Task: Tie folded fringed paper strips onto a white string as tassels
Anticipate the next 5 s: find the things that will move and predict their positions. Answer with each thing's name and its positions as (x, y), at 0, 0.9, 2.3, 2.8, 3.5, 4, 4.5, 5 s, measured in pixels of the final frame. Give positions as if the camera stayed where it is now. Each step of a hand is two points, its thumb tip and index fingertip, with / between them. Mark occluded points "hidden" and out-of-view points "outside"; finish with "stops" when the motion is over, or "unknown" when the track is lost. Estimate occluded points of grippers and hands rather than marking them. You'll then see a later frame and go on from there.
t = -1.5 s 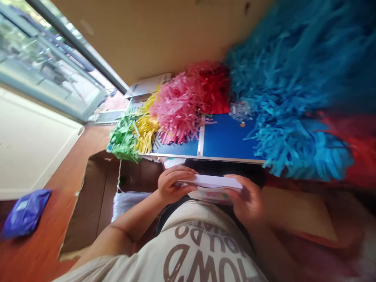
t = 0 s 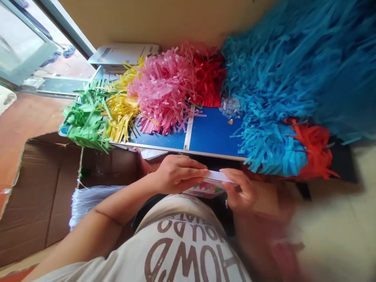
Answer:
stack of printed white cards: (211, 181) (209, 189) (217, 193) (218, 214) (221, 262) (198, 234) (189, 208) (192, 208)
brown paper sheet: (263, 199) (263, 199) hidden hidden (265, 215) (219, 194) (214, 181) (215, 181)
left hand: (203, 181)/(211, 174) (189, 191)/(197, 189) (199, 191)/(217, 195) unknown
right hand: (222, 181)/(226, 173) (217, 196)/(233, 178) unknown

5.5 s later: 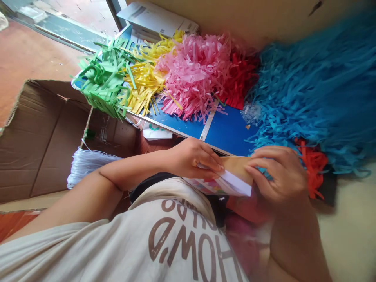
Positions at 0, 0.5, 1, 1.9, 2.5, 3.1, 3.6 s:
stack of printed white cards: (224, 184) (209, 171) (221, 160) (236, 169) (223, 164) (208, 164) (208, 169)
brown paper sheet: (236, 168) (225, 152) (233, 140) (241, 158) (234, 155) (231, 145) (228, 149)
left hand: (217, 178)/(224, 180) (212, 173)/(217, 165) (210, 160)/(219, 156) (217, 180)/(231, 176) (208, 173)/(218, 171) (196, 164)/(202, 160) (196, 163)/(204, 154)
right hand: (253, 172)/(252, 172) (222, 169)/(248, 155) (265, 185)/(281, 184) (234, 174)/(233, 177) (218, 169)/(223, 171) (224, 173)/(233, 163) (220, 172)/(221, 163)

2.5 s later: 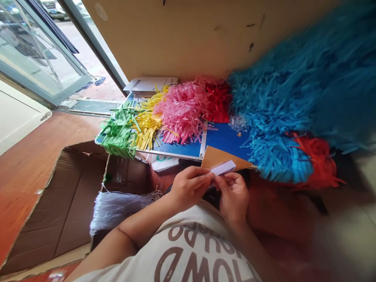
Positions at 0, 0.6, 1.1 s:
stack of printed white cards: (220, 170) (206, 173) (208, 178)
brown paper sheet: (223, 159) (219, 152) (219, 156)
left hand: (208, 181)/(215, 176) (195, 175)/(198, 170) (195, 175)/(199, 165)
right hand: (217, 175)/(224, 178) (224, 179)/(229, 167) (220, 178)/(220, 170)

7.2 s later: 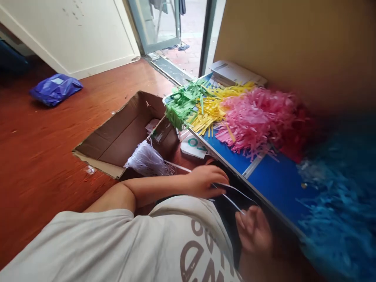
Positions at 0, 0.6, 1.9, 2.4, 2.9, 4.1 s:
single white string: (229, 199) (221, 193) (244, 239) (253, 249) (242, 234) (242, 234)
smartphone in a light case: hidden outside hidden hidden (343, 242) outside
left hand: (222, 189)/(225, 182) (195, 171)/(191, 169) (271, 242)/(270, 240) (278, 260)/(278, 260) (305, 203)/(327, 241) outside
right hand: (260, 213)/(249, 214) outside unknown

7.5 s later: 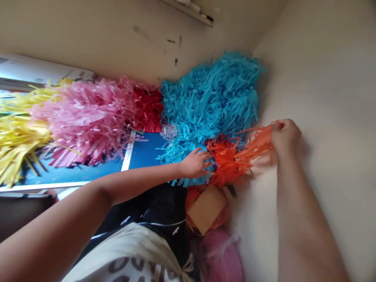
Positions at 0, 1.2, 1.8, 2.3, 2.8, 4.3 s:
orange fringed paper strip: (254, 146) (134, 166) (143, 174) (137, 171) (136, 170) (134, 172)
left hand: (209, 172)/(212, 165) (109, 176)/(114, 176) (127, 184)/(134, 180) (119, 157)/(127, 157) (132, 189)/(139, 176) (118, 171)/(120, 168)
right hand: (274, 121)/(273, 120) (167, 154)/(171, 147) (165, 167)/(169, 157) (150, 177)/(143, 176) (140, 180)/(137, 178) (140, 164)/(147, 169)

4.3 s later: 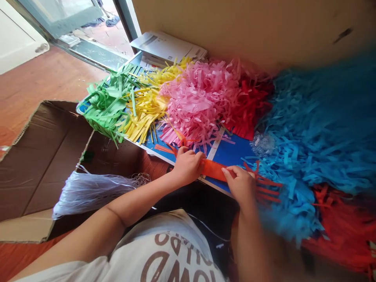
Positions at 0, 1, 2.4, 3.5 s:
left hand: (202, 162)/(203, 158) (207, 170)/(205, 172) (199, 164)/(199, 166) (201, 163)/(192, 165)
right hand: (224, 167)/(225, 172) (225, 174)/(223, 174) (226, 175)/(223, 172) (227, 174)/(230, 180)

